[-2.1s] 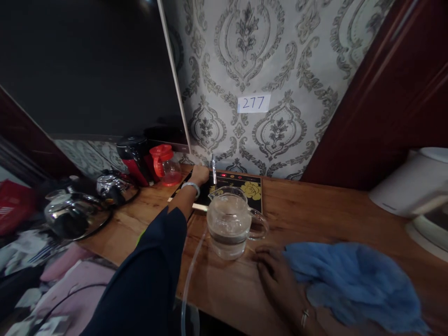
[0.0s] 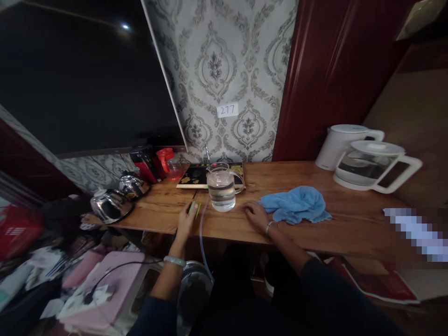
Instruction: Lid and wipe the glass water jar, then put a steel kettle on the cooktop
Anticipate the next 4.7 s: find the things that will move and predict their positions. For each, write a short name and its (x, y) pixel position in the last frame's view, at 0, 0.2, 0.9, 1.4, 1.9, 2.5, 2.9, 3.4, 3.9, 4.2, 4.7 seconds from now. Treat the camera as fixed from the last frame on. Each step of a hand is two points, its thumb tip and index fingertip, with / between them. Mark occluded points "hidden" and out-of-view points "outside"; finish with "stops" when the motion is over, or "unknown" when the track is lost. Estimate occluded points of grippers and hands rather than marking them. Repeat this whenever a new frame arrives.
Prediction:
round green lid: (195, 208) (194, 210) (205, 210) (219, 216) (221, 215) (223, 215) (222, 215) (219, 216) stops
blue cloth: (297, 204) (297, 204) (297, 204) (297, 204) (297, 204) (288, 202) (291, 203) (239, 218) (217, 195) (206, 184) (206, 185)
left hand: (197, 204)/(196, 201) (197, 205)/(195, 202) (194, 202)/(205, 204) (210, 206)/(217, 208) (216, 213)/(215, 208) (218, 215)/(216, 208) (223, 207)/(223, 200) (241, 212)/(239, 208) unknown
right hand: (247, 210)/(241, 210) (247, 214)/(241, 212) (223, 218)/(220, 212) (224, 216)/(227, 212) (225, 214)/(227, 211) (284, 198)/(293, 185) (291, 201)/(289, 202) (250, 214)/(242, 209) (235, 176)/(232, 172) (235, 175)/(234, 179) (236, 176)/(237, 182)

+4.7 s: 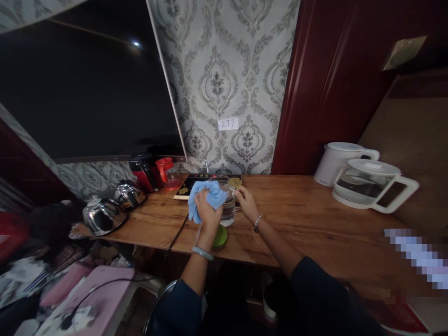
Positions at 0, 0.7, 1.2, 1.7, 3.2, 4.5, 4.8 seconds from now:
glass water jar with handle: (227, 203) (242, 199) (245, 196) (245, 196) (243, 205) hidden (245, 204)
blue cloth: (204, 199) (226, 204) (252, 226) (291, 215) (264, 220) (262, 199) (269, 218)
left hand: (220, 197)/(215, 192) (240, 209)/(240, 198) (265, 235)/(267, 217) (264, 220)/(262, 201) (233, 182)/(234, 175) unknown
right hand: (235, 191)/(236, 197) (250, 197)/(250, 204) (273, 212)/(266, 200) (289, 213)/(288, 204) (260, 205)/(259, 206) (257, 191)/(256, 191) (265, 208)/(264, 207)

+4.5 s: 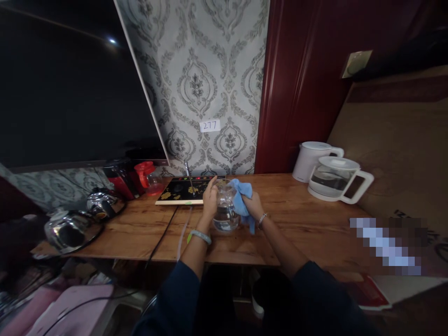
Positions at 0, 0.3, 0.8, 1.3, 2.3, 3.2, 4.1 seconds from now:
round green lid: (190, 238) (190, 238) (190, 238) (190, 238) (201, 202) (228, 176) (227, 183)
blue cloth: (243, 201) (250, 218) (242, 222) (250, 223) stops
right hand: (238, 193)/(238, 192) (247, 209)/(246, 208) (242, 226)/(242, 209) (253, 225)/(253, 212) stops

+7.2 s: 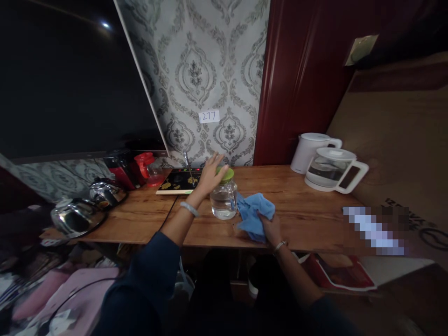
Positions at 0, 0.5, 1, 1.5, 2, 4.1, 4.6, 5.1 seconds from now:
glass water jar with handle: (224, 198) (224, 198) (225, 195) (222, 192) (225, 199) (226, 192) (227, 189) (227, 195)
blue cloth: (255, 215) (227, 248) (208, 188) (213, 206) (194, 203) hidden (220, 201) (240, 243)
left hand: (227, 166)/(226, 156) (232, 254)/(220, 227) (208, 181)/(201, 173) (221, 207)/(207, 201) (193, 197)/(185, 191) unknown
right hand: (257, 210)/(258, 207) (223, 264)/(222, 232) (230, 198)/(231, 190) (230, 197)/(226, 200) (242, 186)/(242, 198) (239, 190)/(238, 202) (246, 200)/(242, 199) (239, 243)/(244, 220)

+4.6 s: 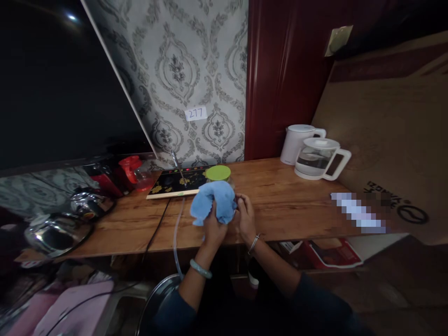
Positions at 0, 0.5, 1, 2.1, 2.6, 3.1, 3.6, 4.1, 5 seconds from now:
glass water jar with handle: (220, 189) (220, 194) (220, 197) (221, 195) (221, 195) (220, 190) (238, 184) (262, 176) (260, 174)
round green lid: (218, 173) (218, 172) (218, 172) (218, 172) (218, 172) (218, 169) (238, 164) (264, 153) (262, 152)
blue cloth: (214, 202) (237, 243) hidden (227, 259) (204, 235) (216, 233) (233, 228) (250, 221) (228, 231)
left hand: (229, 216)/(217, 201) (230, 236)/(234, 238) (214, 191)/(205, 182) (214, 229)/(212, 216) (191, 214)/(187, 211) (207, 209)/(205, 200) (226, 203)/(225, 195) (244, 196)/(245, 188) (216, 214)/(215, 210)
right hand: (239, 198)/(235, 197) (235, 242)/(239, 218) unknown

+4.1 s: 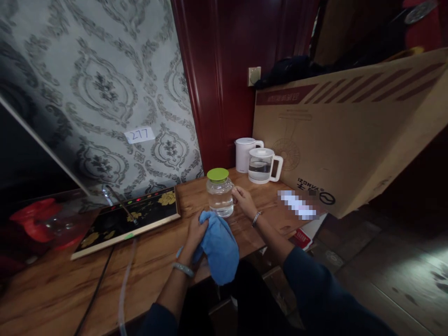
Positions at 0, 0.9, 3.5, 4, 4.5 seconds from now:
glass water jar with handle: (220, 196) (220, 192) (227, 164) stops
round green lid: (218, 174) (218, 171) (226, 149) stops
blue cloth: (218, 245) (196, 268) hidden hidden (199, 277)
left hand: (208, 219)/(208, 210) (179, 252)/(178, 247) unknown
right hand: (231, 188)/(234, 197) (214, 218)/(212, 206) (224, 181)/(224, 174) (226, 183)/(229, 175) (199, 275)/(189, 244)

